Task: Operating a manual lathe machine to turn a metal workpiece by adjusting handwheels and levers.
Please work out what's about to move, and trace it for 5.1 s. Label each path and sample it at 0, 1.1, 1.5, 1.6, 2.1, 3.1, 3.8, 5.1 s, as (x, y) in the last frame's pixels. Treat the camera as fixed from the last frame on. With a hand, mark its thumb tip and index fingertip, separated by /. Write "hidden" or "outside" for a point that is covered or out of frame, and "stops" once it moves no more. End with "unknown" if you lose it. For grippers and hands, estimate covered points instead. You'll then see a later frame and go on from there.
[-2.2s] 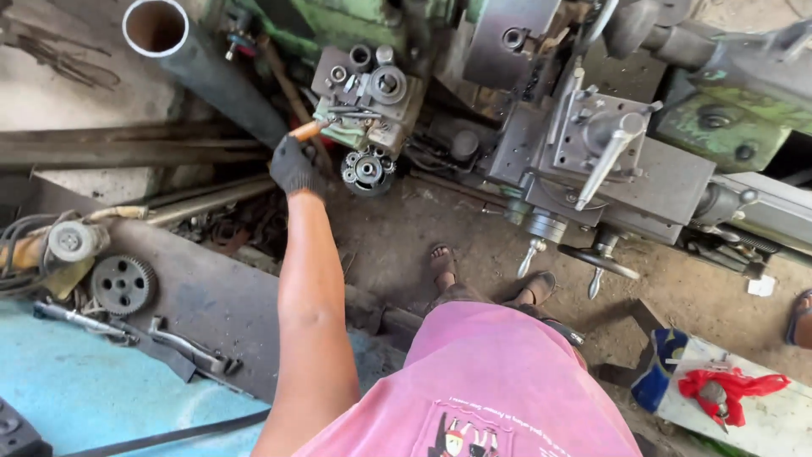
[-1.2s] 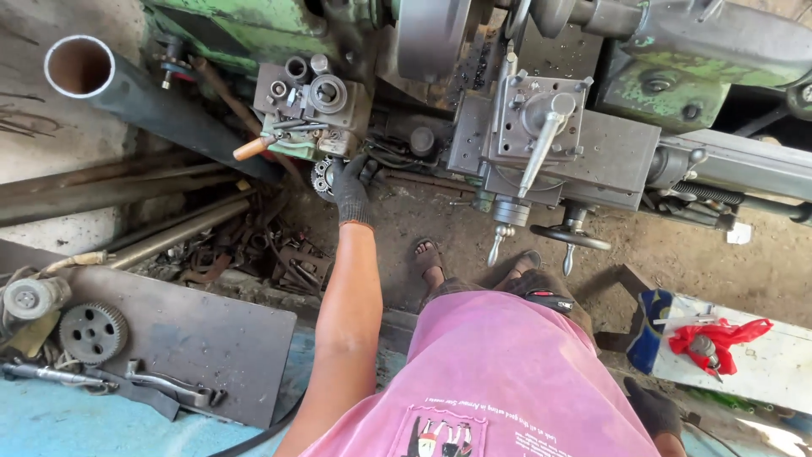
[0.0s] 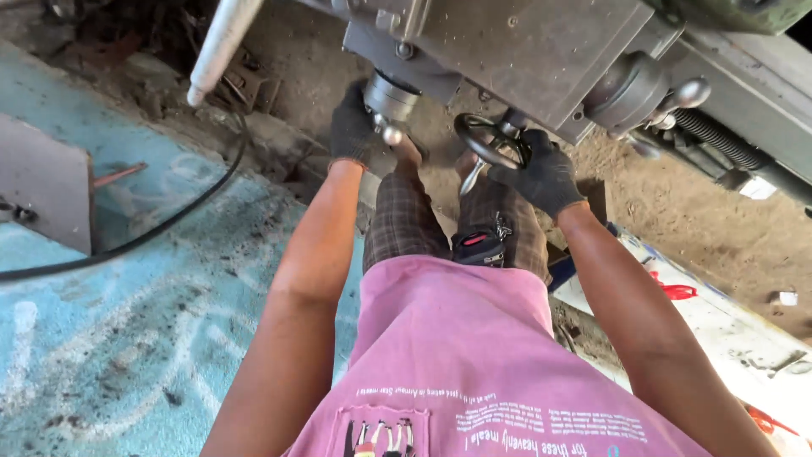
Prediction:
chrome cross-slide ball crank with dial: (384, 121) (367, 108) (377, 111) stops
left hand: (386, 120)/(365, 81) (384, 118)/(380, 115) (407, 128)/(347, 74) (431, 137)/(348, 71) (415, 127)/(353, 81) (415, 135)/(367, 92) (416, 134)/(367, 90) (420, 139)/(363, 86)
right hand: (490, 170)/(523, 137) (504, 183)/(503, 133) (474, 158)/(502, 158) (466, 149)/(497, 154) (496, 181)/(516, 143) (477, 173)/(508, 172) (464, 178)/(507, 177) (502, 171)/(511, 154)

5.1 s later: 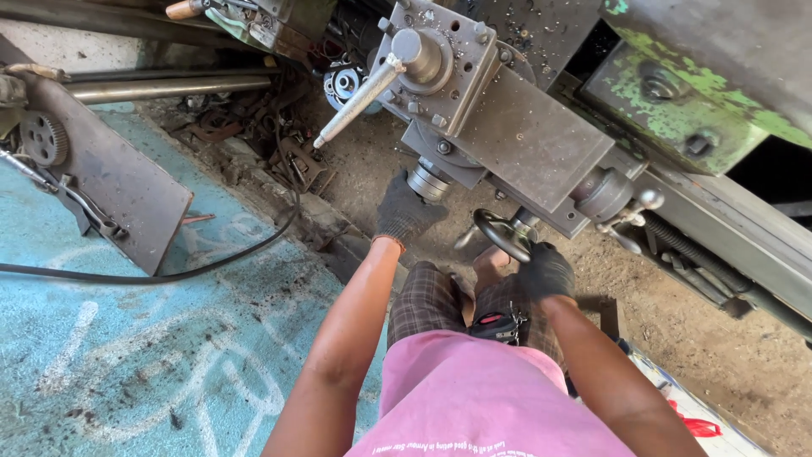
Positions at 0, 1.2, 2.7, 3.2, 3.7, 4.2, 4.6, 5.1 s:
left hand: (451, 216)/(414, 174) (439, 210)/(425, 185) (427, 204)/(412, 182) (425, 202)/(412, 184) (426, 202)/(414, 187) (425, 200)/(411, 176) (425, 199)/(425, 187) (430, 208)/(426, 188)
right hand: (516, 263)/(525, 252) (504, 262)/(528, 236) (481, 250)/(516, 242) (478, 241)/(515, 242) (508, 268)/(527, 247) (526, 255)/(535, 235) (509, 268)/(528, 238) (502, 259)/(528, 237)

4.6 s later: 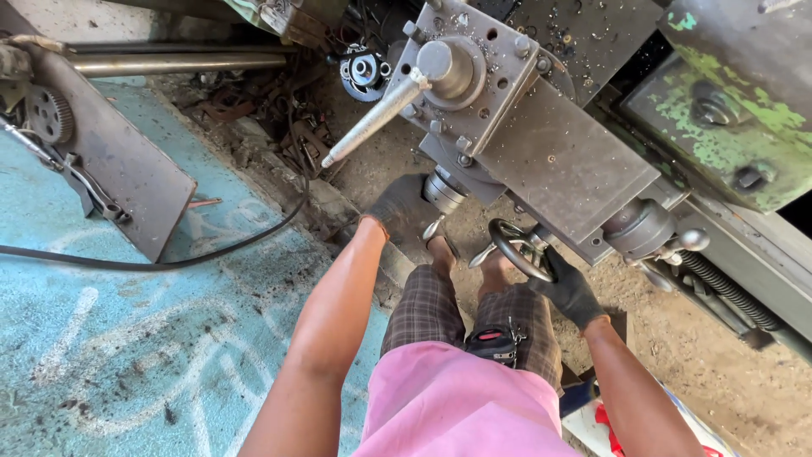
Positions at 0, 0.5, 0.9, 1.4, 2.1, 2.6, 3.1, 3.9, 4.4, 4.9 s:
dark spoked carriage handwheel: (521, 250) (520, 252) (518, 251) (514, 251) (513, 254) (513, 248) (513, 242) (508, 241) (512, 245) (522, 247)
left hand: (439, 206)/(440, 192) (443, 216)/(441, 192) (433, 223)/(405, 179) (434, 218)/(410, 185) (432, 218)/(408, 187) (432, 217)/(411, 190) (428, 217)/(405, 175) (440, 233)/(435, 217) (422, 206)/(406, 210) (439, 201)/(439, 199)
right hand: (521, 281)/(544, 248) (515, 271)/(544, 249) (509, 268)/(544, 249) (505, 263)/(540, 250) (493, 263)/(529, 258) (490, 253)/(524, 260) (484, 239)/(519, 255) (475, 250)/(509, 256) (474, 247)/(520, 255) (470, 226)/(483, 248)

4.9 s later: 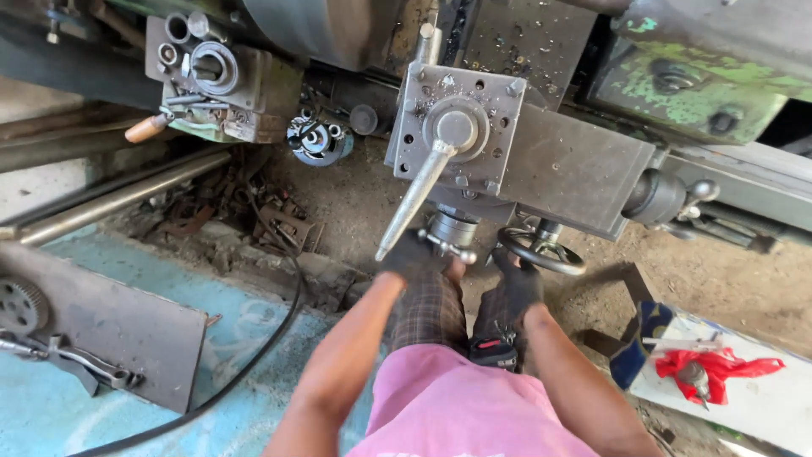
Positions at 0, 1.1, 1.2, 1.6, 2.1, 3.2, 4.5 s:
left hand: (443, 238)/(440, 236) (471, 258)/(420, 225) (477, 259)/(427, 224) (461, 252)/(459, 247) (449, 245)/(470, 254) (471, 247)/(455, 231) (559, 255)/(507, 250)
right hand: (487, 251)/(502, 265) (536, 274)/(553, 271) (519, 266)/(545, 275) (556, 247)/(578, 256) (569, 247)/(564, 258) (564, 282)/(564, 255) (546, 277)/(564, 272)

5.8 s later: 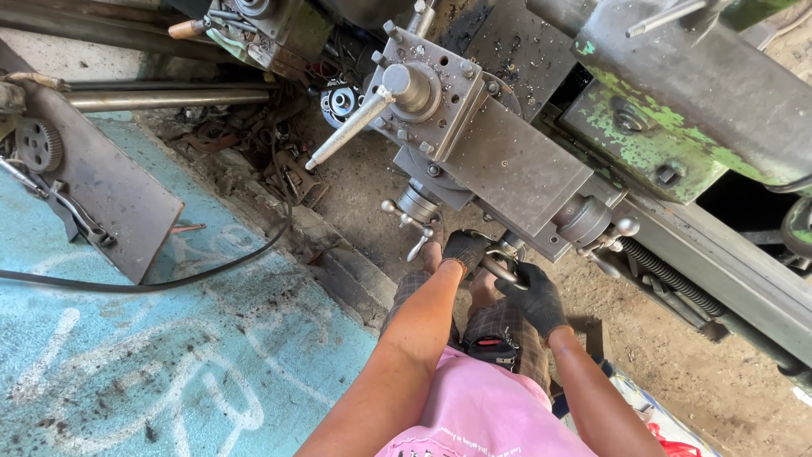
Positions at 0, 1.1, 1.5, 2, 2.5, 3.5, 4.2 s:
dark spoked carriage handwheel: (495, 263) (494, 261) (492, 259) (487, 254) (472, 247) (460, 251) (438, 253)
left hand: (484, 234)/(480, 242) (473, 240)/(472, 250) (481, 235)/(475, 247) (406, 257)/(403, 260) (324, 272)/(318, 278) (324, 264)/(324, 271) (321, 270)/(322, 276)
right hand: (492, 281)/(515, 267) (489, 279)/(513, 252) (482, 274)/(509, 250) (474, 271)/(510, 256) (457, 259)/(493, 260) (444, 257)/(483, 273) (417, 259)/(458, 273)

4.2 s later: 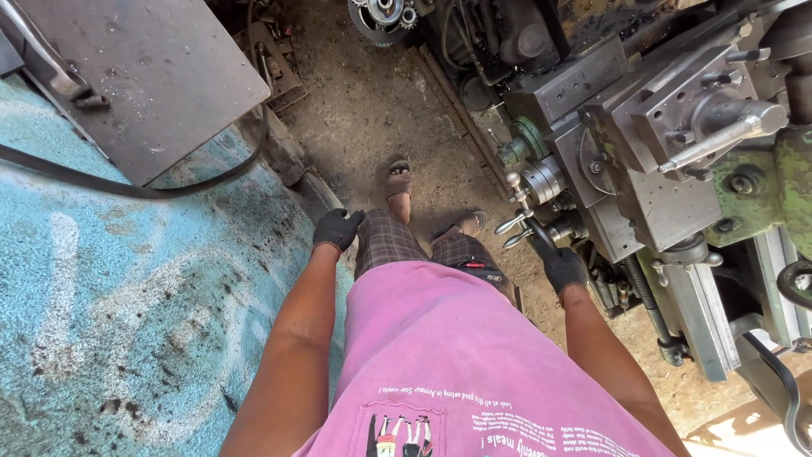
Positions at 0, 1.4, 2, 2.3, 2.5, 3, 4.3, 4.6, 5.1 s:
dark spoked carriage handwheel: (542, 237) (546, 236) (549, 243) (543, 239) (547, 242) (536, 239) (560, 247) (561, 247) (573, 251)
left hand: (365, 213)/(347, 216) (380, 195)/(359, 195) (437, 209)/(403, 180) (557, 231)/(526, 163) (545, 221)/(525, 163) (554, 226)/(539, 166) (556, 234)/(540, 172) stops
right hand: (532, 240)/(546, 257) (546, 242)/(556, 256) (560, 250)/(565, 244) (548, 266)/(553, 241) (549, 270)/(556, 239) (538, 260)/(546, 238) (558, 259)/(564, 247) (559, 258)/(565, 249) (568, 262)/(569, 254)

